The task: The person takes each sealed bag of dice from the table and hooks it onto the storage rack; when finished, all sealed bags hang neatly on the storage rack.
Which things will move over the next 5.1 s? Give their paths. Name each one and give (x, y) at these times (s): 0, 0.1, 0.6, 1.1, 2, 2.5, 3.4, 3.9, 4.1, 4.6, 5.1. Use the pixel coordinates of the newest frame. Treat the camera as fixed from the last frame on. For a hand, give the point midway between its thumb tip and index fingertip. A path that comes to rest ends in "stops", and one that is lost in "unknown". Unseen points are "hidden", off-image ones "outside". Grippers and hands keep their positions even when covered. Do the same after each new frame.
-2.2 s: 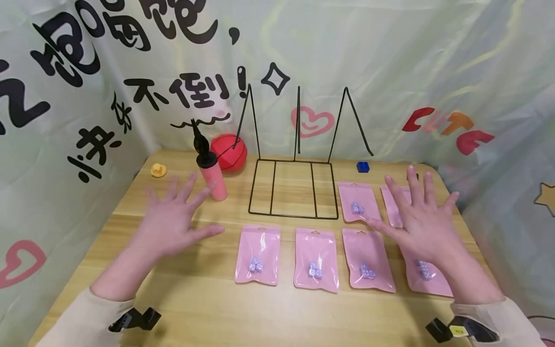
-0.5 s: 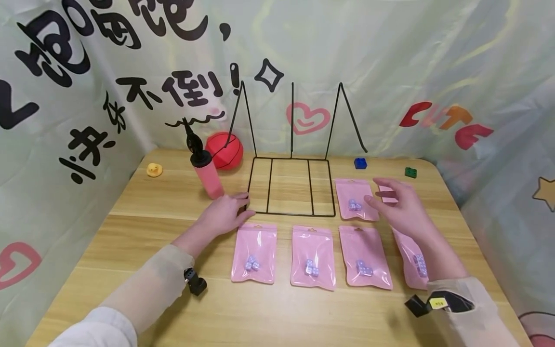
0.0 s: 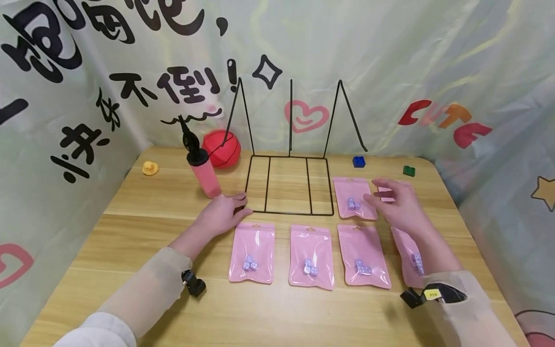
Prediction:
pink sealed bag of dice: (355, 198) (355, 198) (355, 198) (351, 196) (357, 190) (358, 187) (360, 180) (360, 176) (360, 175) (357, 172) (352, 155)
right hand: (374, 188) (373, 190) (372, 199) (372, 199) (379, 197) (379, 196) (376, 190) (376, 185) (375, 184) (373, 183) (368, 166)

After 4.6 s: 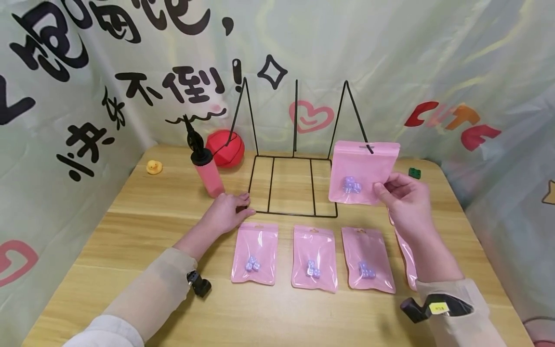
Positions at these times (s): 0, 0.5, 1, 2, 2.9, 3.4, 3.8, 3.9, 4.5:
pink sealed bag of dice: (362, 173) (357, 156) (353, 140) (349, 126) stops
right hand: (379, 185) (373, 168) (370, 151) (372, 135) (408, 165) (424, 188) (431, 201) stops

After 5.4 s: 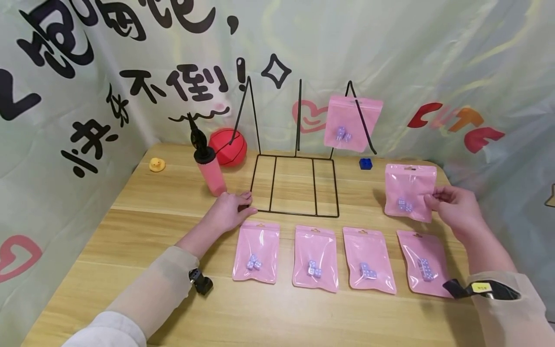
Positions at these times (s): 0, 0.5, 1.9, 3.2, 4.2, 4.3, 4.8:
pink sealed bag of dice: (409, 193) (404, 187) (376, 184) (361, 161) (356, 146) stops
right hand: (432, 196) (425, 192) (396, 188) (382, 167) (377, 155) (378, 154) (390, 166)

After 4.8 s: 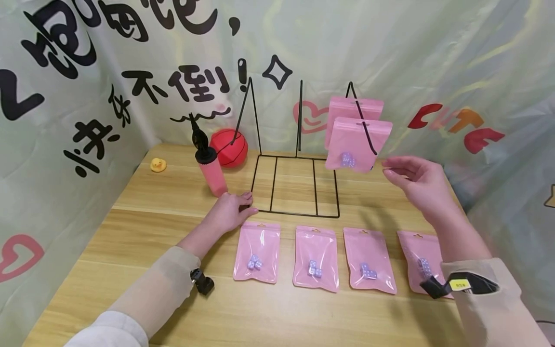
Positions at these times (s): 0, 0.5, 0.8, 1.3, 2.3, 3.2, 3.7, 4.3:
pink sealed bag of dice: (423, 262) (423, 262) (423, 262) (423, 262) (421, 264) (423, 229) (408, 209) (386, 200)
right hand: (390, 166) (407, 194) (424, 210) (449, 238) (447, 253) (450, 232) (436, 213) (412, 201)

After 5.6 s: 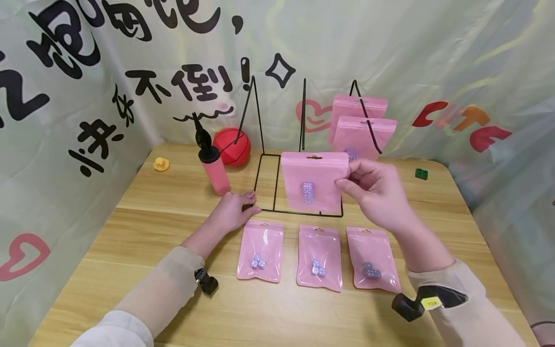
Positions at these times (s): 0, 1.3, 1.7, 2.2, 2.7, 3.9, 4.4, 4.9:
pink sealed bag of dice: (314, 183) (302, 160) (301, 148) (304, 135) (304, 129) stops
right hand: (343, 183) (327, 160) (325, 147) (327, 135) (325, 131) (348, 190) (378, 216) (393, 235)

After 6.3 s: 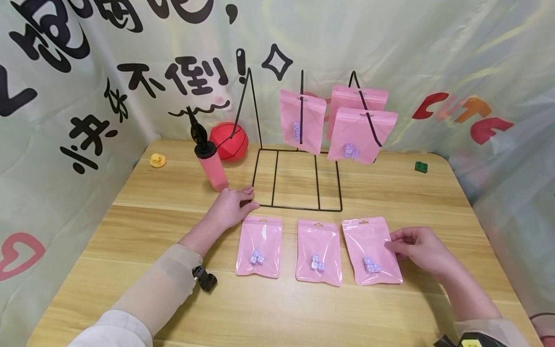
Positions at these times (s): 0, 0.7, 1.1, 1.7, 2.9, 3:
pink sealed bag of dice: (372, 252) (373, 244) (371, 221) (352, 203) (306, 177) (305, 175)
right hand: (393, 246) (396, 238) (393, 221) (376, 203) (334, 179) (332, 177)

